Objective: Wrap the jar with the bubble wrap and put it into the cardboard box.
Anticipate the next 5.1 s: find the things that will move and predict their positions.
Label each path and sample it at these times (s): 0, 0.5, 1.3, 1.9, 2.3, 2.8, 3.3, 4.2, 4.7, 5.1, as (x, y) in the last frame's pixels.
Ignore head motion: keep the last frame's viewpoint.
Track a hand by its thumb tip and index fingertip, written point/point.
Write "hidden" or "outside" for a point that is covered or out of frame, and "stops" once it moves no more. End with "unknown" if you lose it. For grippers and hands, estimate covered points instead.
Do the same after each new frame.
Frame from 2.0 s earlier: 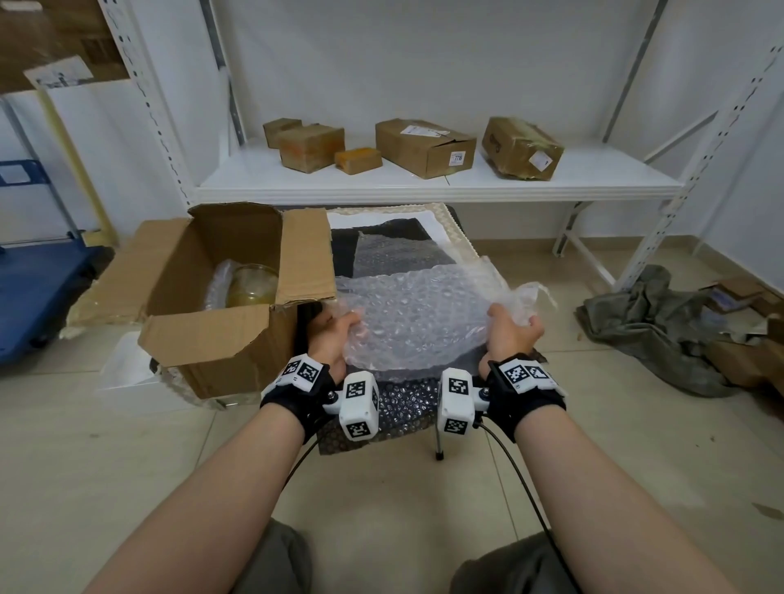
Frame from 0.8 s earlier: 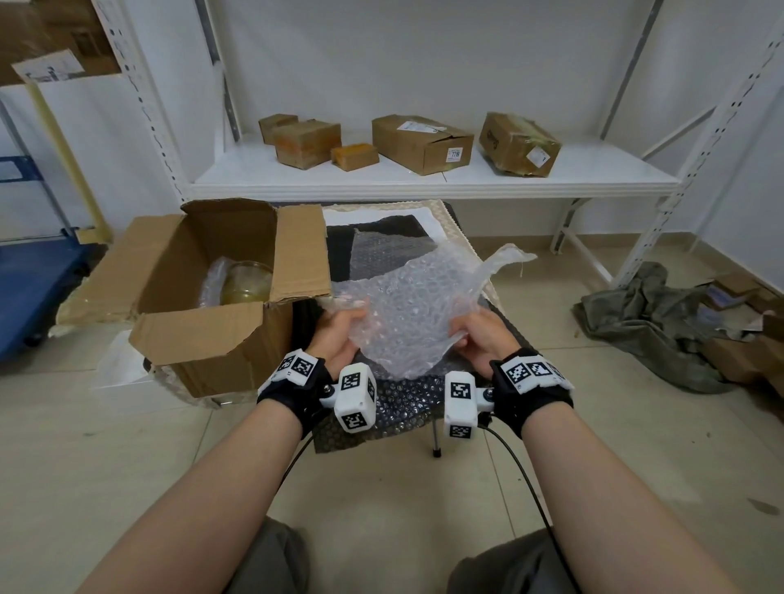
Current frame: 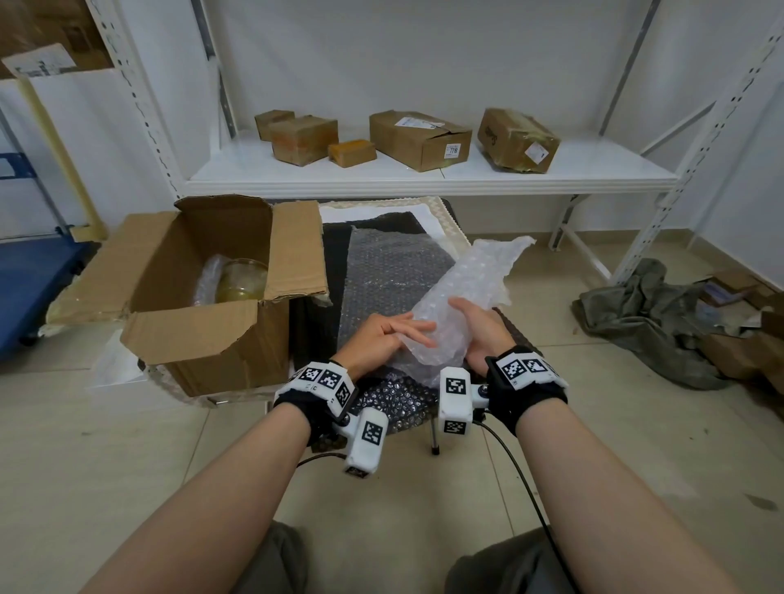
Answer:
whitish large-bubble wrap sheet: (458, 304) (428, 308) (419, 294) (421, 294) (413, 309) (424, 319) (413, 327) (415, 310) (423, 295) (454, 282)
left hand: (406, 345)/(431, 340) (388, 294)/(396, 305) (391, 316)/(396, 295) (396, 313)/(408, 291) (376, 302)/(405, 306) (420, 330)/(419, 302) (402, 306)/(403, 305) (399, 304)/(402, 302) (384, 336)/(399, 302) (427, 300)/(436, 287)
right hand: (442, 295)/(451, 308) (434, 325)/(429, 305) (431, 313)/(423, 307) (427, 297)/(409, 301) (435, 287)/(414, 297) (450, 295)/(458, 273) (437, 264)/(428, 295) (433, 313)/(434, 296) (448, 299)/(440, 290) unknown

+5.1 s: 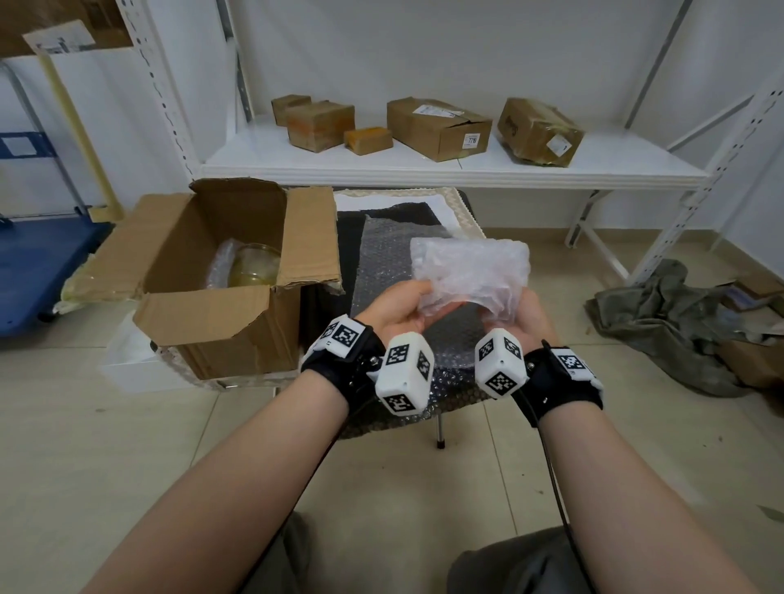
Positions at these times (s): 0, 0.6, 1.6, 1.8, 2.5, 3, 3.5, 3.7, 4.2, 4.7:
whitish large-bubble wrap sheet: (470, 276) (414, 182) (255, 205) (264, 217) (247, 207) (245, 212) (234, 195) (238, 200) (233, 196) (222, 199)
left hand: (442, 293)/(452, 280) (383, 161)/(379, 171) (240, 251)/(232, 242) (252, 263)/(253, 256) (231, 232)/(229, 226) (238, 226)/(217, 159) (213, 199)/(173, 151) (233, 211)/(203, 204) (241, 234)/(240, 241) (229, 240)/(236, 240)

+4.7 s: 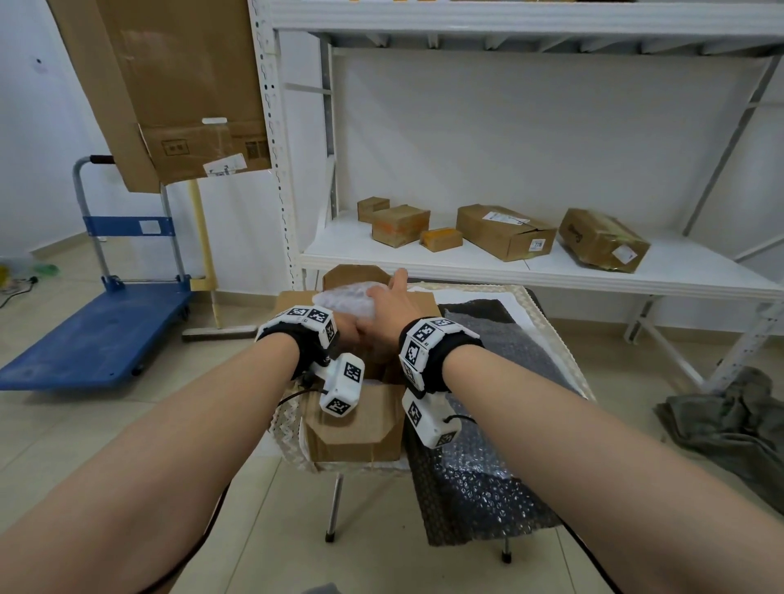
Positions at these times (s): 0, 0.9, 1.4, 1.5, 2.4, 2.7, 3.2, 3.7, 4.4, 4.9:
whitish large-bubble wrap sheet: (349, 301) (346, 309) (365, 313) (361, 311) (363, 321) (364, 326) (349, 332) (355, 322) (373, 334) (377, 332)
right hand: (362, 323)/(372, 303) (373, 322)/(377, 318) (382, 360)/(376, 349) (392, 347)/(377, 340) (394, 349)/(380, 347) (401, 345)/(387, 337) (363, 333)/(358, 331) (358, 367)/(324, 360) (372, 315)/(368, 309) (395, 343)/(417, 292)

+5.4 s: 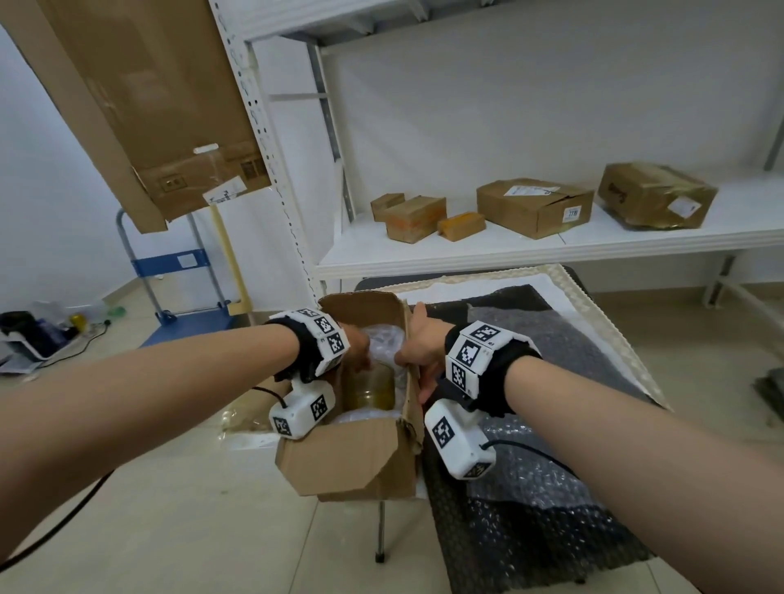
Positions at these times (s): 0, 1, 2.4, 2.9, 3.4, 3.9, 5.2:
whitish large-bubble wrap sheet: (383, 343) (373, 357) (386, 365) (361, 368) stops
clear small-bubble wrap sheet: (527, 453) (527, 453) (527, 453) (527, 453) (527, 453) (527, 453) (538, 392)
left hand: (364, 373)/(355, 362) (318, 364)/(331, 372) (377, 375)/(384, 351) (346, 355)/(340, 350) (347, 363)/(338, 358) (473, 344)/(462, 348) (543, 453)/(548, 451)
right hand: (396, 359)/(420, 313) (397, 366)/(412, 320) (394, 383)/(399, 323) (388, 384)/(404, 350) (387, 357)/(412, 337) (485, 320)/(485, 327) (600, 418)/(595, 424)

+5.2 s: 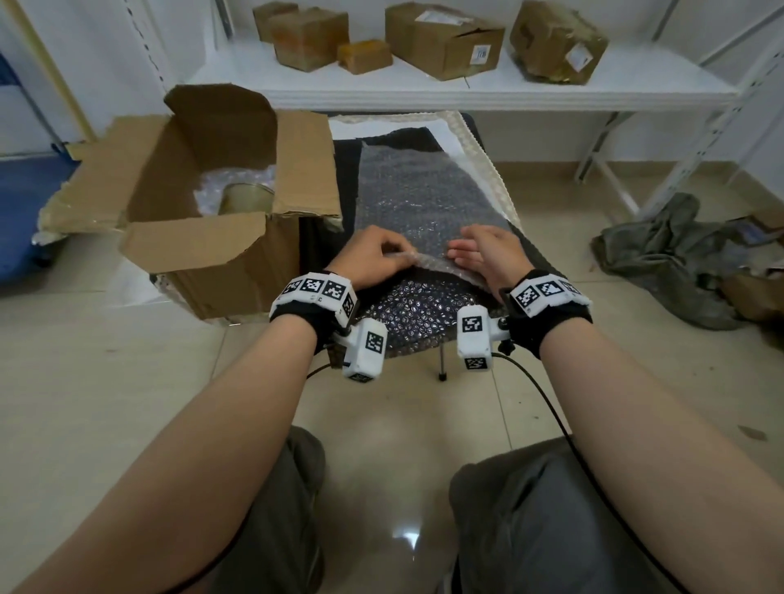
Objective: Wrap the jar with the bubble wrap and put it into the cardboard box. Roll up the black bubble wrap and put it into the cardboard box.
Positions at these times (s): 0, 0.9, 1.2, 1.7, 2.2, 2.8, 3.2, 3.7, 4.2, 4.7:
clear small-bubble wrap sheet: (419, 214) (421, 211) (423, 213) (428, 218) (438, 216) (436, 206) (429, 225) (443, 225) (434, 225) (433, 235)
left hand: (415, 259)/(419, 259) (368, 245)/(361, 237) (371, 247)/(345, 219) (359, 240)/(377, 227) (374, 242)/(390, 230) (370, 213)/(372, 227) (369, 241)/(364, 234) (368, 251)/(398, 228) (377, 218)/(368, 231) (390, 227)/(359, 217)
right hand: (465, 231)/(460, 235) (476, 246)/(493, 242) (495, 238)/(510, 232) (505, 246)/(483, 230) (513, 234)/(504, 237) (488, 219)/(497, 230) (490, 241)/(520, 229) (524, 229)/(524, 228) (492, 225)/(513, 227) (494, 220)/(528, 214)

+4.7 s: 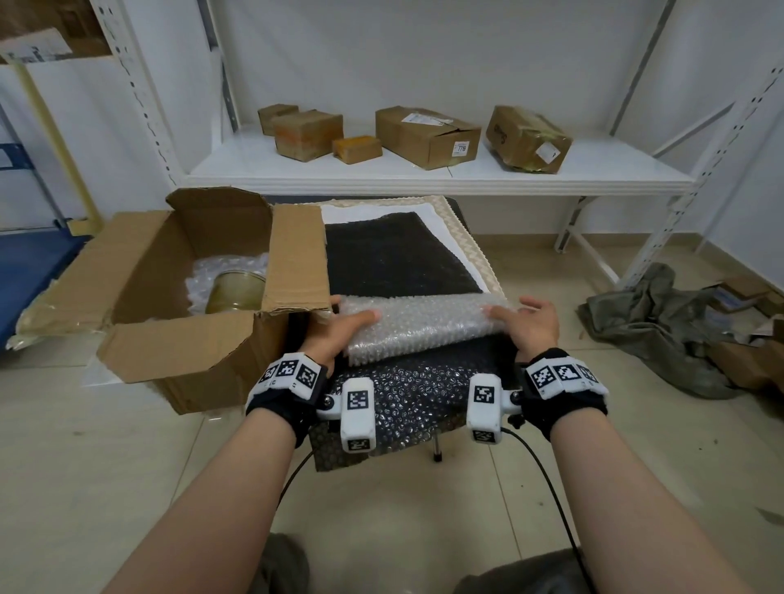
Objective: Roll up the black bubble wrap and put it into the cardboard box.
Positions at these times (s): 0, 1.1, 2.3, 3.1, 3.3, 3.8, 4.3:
clear small-bubble wrap sheet: (423, 325) (446, 301) (213, 179) (205, 210) (221, 213) (247, 208) (250, 209)
left hand: (380, 312)/(350, 301) (433, 325)/(430, 314) (223, 236)/(215, 247) (240, 264)/(240, 280) (218, 227)/(215, 225) (243, 192)/(249, 147) (248, 168)/(234, 142)
right hand: (482, 305)/(514, 297) (449, 298)/(452, 288) (230, 241)/(239, 197) (225, 265)/(240, 230) (227, 278)/(241, 222) (227, 273)/(248, 282) (194, 158)/(259, 173)

